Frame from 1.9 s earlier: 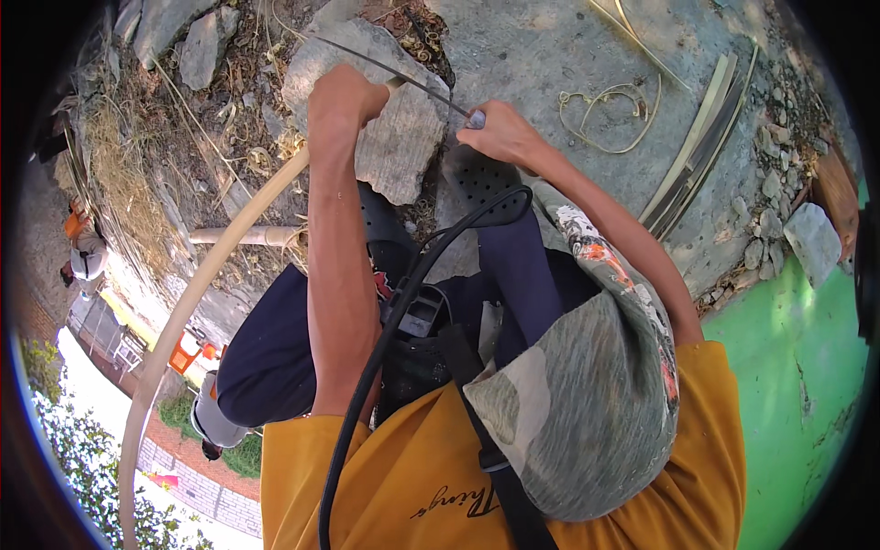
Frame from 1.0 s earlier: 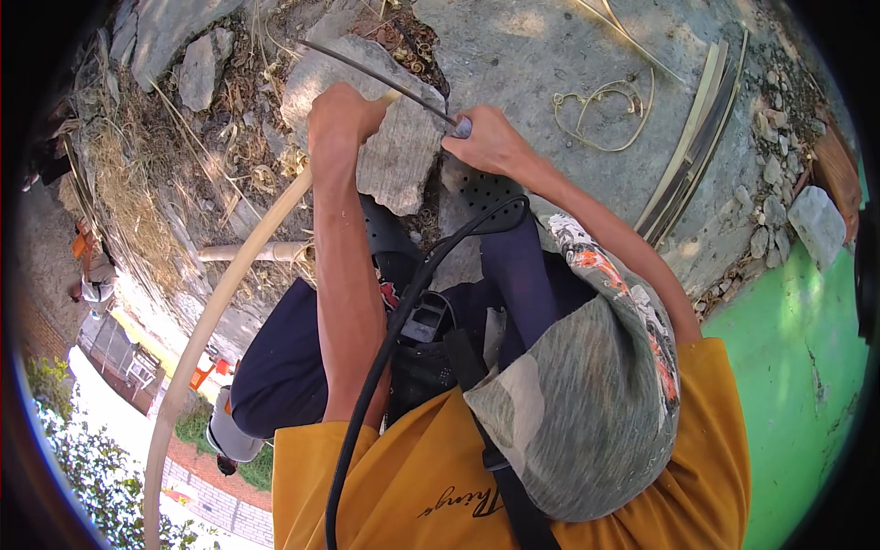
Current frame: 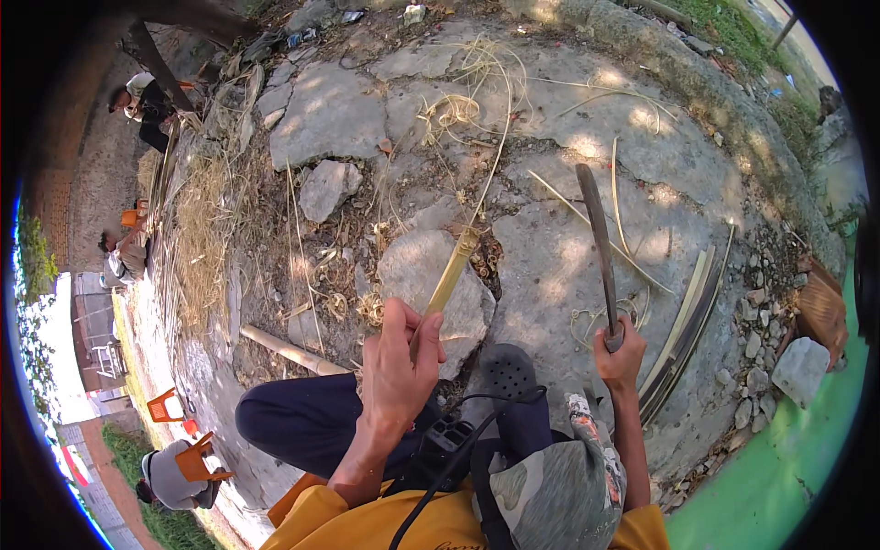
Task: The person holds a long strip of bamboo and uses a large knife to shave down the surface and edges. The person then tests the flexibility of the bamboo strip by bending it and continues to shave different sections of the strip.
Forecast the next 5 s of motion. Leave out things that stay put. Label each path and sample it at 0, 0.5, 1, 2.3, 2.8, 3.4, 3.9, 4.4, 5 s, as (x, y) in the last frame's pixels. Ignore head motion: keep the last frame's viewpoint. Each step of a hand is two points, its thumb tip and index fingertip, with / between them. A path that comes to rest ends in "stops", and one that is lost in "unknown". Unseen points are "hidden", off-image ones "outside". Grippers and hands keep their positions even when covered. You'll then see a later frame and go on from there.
long pale bamboo strip: (437, 300) (438, 314) (361, 422) (373, 399) (373, 401) (373, 403) (377, 403) stops
large knife: (604, 261) (614, 255) (459, 302) (446, 319) (453, 307) (458, 308) (448, 315) (448, 314) (454, 304)
left hand: (437, 314)/(418, 326) (440, 325)/(418, 333) (443, 332)/(432, 342) (452, 324)/(441, 331) stops
right hand: (602, 327)/(610, 325) (585, 326)/(594, 329) (503, 346)/(506, 335) (492, 348)/(497, 343) (491, 343)/(494, 339) (496, 344)/(499, 339) (495, 344)/(497, 339) (497, 342)/(499, 334) (501, 337)/(503, 331)

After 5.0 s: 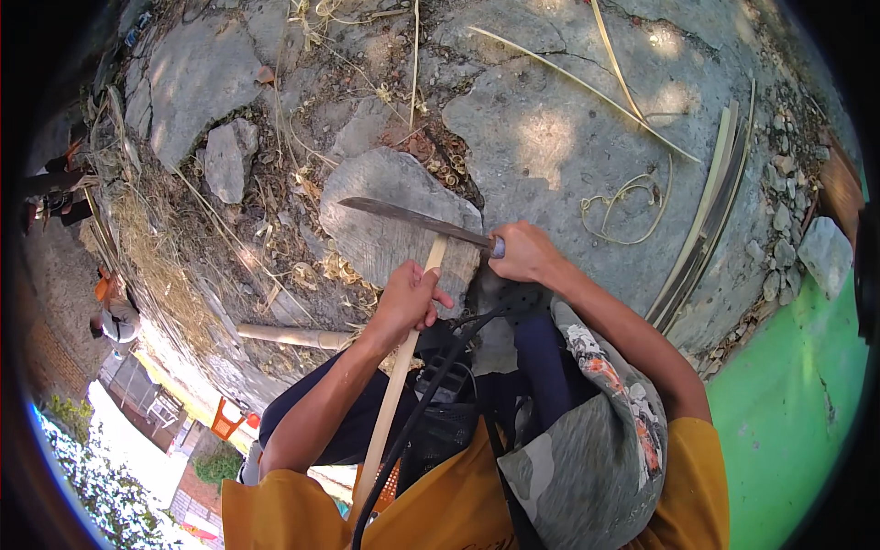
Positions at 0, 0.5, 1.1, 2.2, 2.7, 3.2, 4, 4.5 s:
long pale bamboo strip: (392, 396) (360, 393) (204, 370) (227, 457) outside (681, 23) (665, 23) (647, 12)
large knife: (429, 223) (435, 227) (501, 171) (564, 231) stops
left hand: (438, 266)/(429, 277) (434, 256)/(423, 267) (344, 175)/(332, 176) (535, 491)/(584, 504) (721, 266)/(742, 251) (618, 126)/(609, 101) (621, 133)/(608, 123) (608, 147)/(599, 127)
right hand: (499, 257)/(498, 244) (496, 264)/(495, 252) (528, 223)/(540, 204) outside (734, 340)/(719, 314) (593, 201)/(606, 185) (611, 183)/(590, 175) (601, 181)/(587, 175)

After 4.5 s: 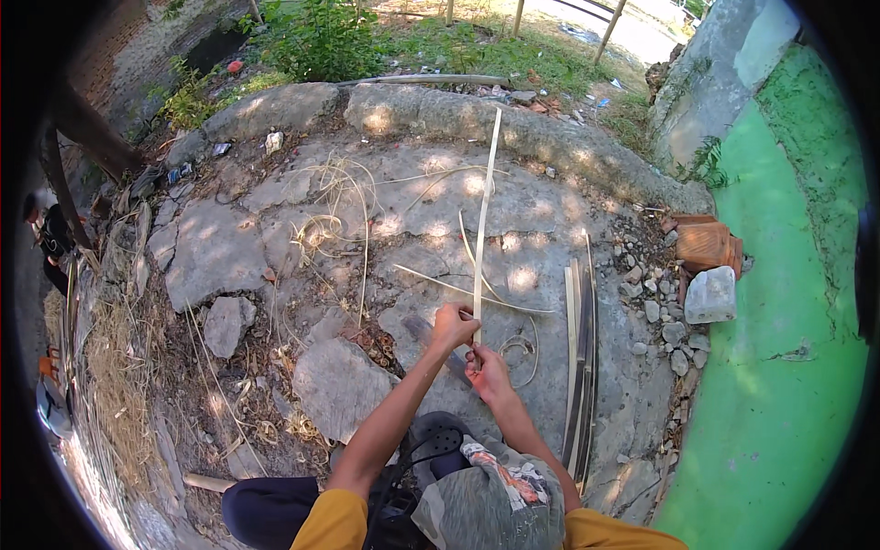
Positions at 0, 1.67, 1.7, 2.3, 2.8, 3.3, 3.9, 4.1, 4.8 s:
long pale bamboo strip: (483, 227) (414, 270) (417, 274) (463, 154) (479, 147) (434, 329) (390, 363) (385, 353) (386, 348)
left hand: (478, 319)/(473, 310) (217, 262)/(203, 253) (216, 265)/(203, 260) (243, 235)/(229, 251) (245, 230)/(231, 251) (172, 291)/(162, 276) (139, 283)/(145, 287) (156, 298)/(158, 291) (127, 281)/(152, 275)
right hand: (477, 340)/(468, 339) (688, 325)/(684, 323) (687, 324)/(683, 320) (676, 287)/(677, 277) (657, 294)/(654, 286) (669, 331)/(664, 341) (666, 350)/(666, 347) (668, 346)/(671, 339) (723, 305)/(684, 284)

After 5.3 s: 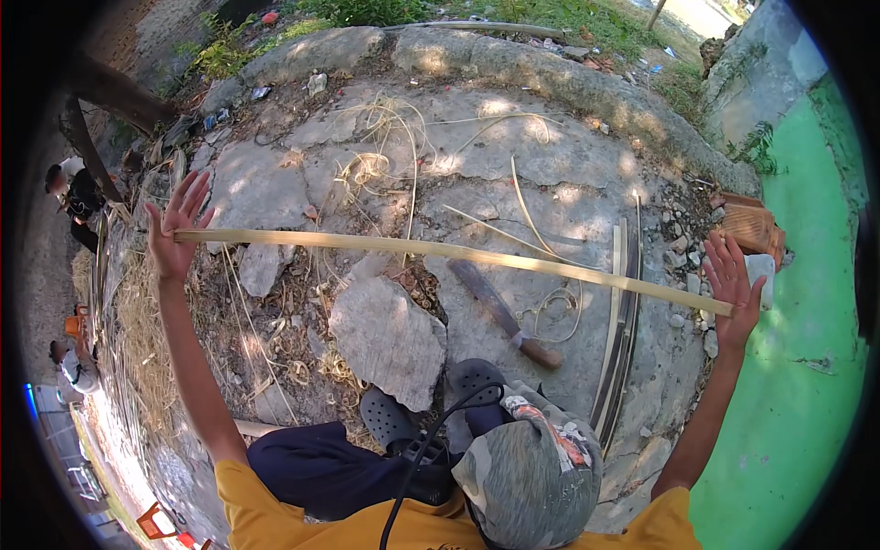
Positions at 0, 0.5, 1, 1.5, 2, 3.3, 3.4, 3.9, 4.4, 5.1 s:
long pale bamboo strip: (451, 250) (450, 251) (444, 276) (457, 273) (467, 131) (456, 116) (426, 242) (412, 290) (389, 338) (354, 379)
left hand: (144, 200)/(190, 168) (145, 199)/(191, 169) (146, 210)/(195, 189) (195, 271)/(194, 253) (196, 217)/(192, 198) (194, 195)/(186, 203) (194, 220)/(185, 218) (284, 278)/(248, 241) (372, 353)/(364, 356) (355, 370)/(357, 377)
right hand: (769, 273)/(730, 232) (775, 273)/(736, 231) (784, 289)/(748, 251) (727, 330)/(727, 288) (714, 274)/(722, 257) (730, 270)/(726, 283) (715, 298)/(722, 298) (644, 309)/(648, 315) (579, 230)/(581, 222) (530, 350)/(542, 329)

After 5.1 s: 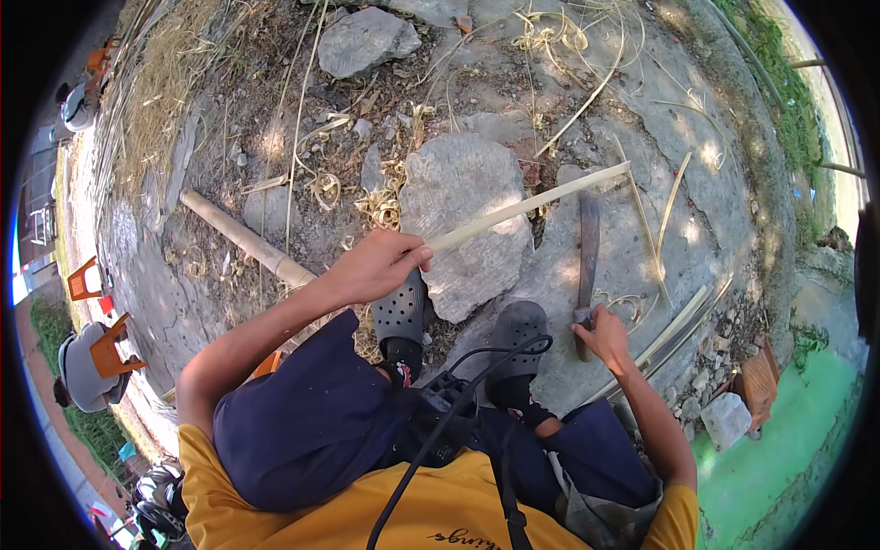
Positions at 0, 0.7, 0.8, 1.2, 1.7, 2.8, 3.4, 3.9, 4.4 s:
long pale bamboo strip: (413, 254) (399, 215) (407, 224) (431, 236) (432, 240) (437, 237) (437, 251) stops
large knife: (587, 272) (627, 268) (629, 271) (545, 221) (423, 217) (424, 195) (426, 199) (444, 189) (444, 183)
left hand: (425, 246)/(415, 252) (411, 210)/(412, 225) (415, 220)/(411, 233) (438, 232)/(437, 254) (434, 241)/(431, 261) (432, 245)/(424, 252) (435, 258)/(425, 265) stops
right hand: (574, 326)/(595, 314) (633, 314)/(646, 310) (630, 307)/(644, 311) (567, 299)/(579, 293) (462, 278)/(476, 264) (470, 256)/(479, 249) stops

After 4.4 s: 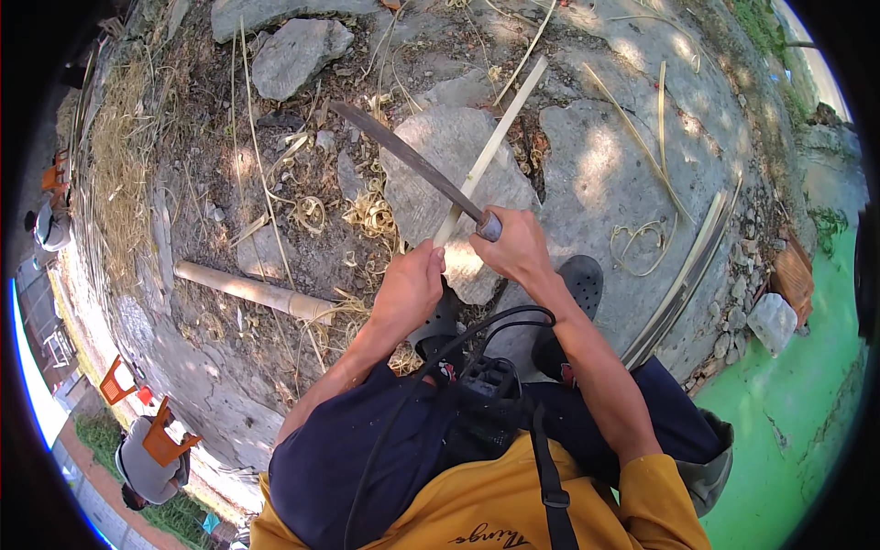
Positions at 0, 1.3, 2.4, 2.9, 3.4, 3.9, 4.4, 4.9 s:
long pale bamboo strip: (440, 239) (441, 246) (420, 235) (397, 158) (425, 233) (430, 229) (423, 211) (422, 211)
large knife: (425, 168) (420, 175) (400, 197) (376, 94) (385, 160) (392, 173) (383, 158) (383, 158)
left hand: (440, 250)/(435, 264) (441, 256)/(438, 267) (423, 233)/(431, 248) (407, 153)/(404, 184) (441, 225)/(453, 233) (436, 223)/(437, 237) (427, 211)/(427, 223) (426, 209)/(427, 219)
right hand: (478, 233)/(485, 225) (484, 230)/(492, 220) (473, 241)/(477, 229) (479, 178)/(487, 157) (471, 233)/(475, 215) (460, 237)/(463, 227) (453, 224)/(458, 214) (454, 222)/(459, 214)

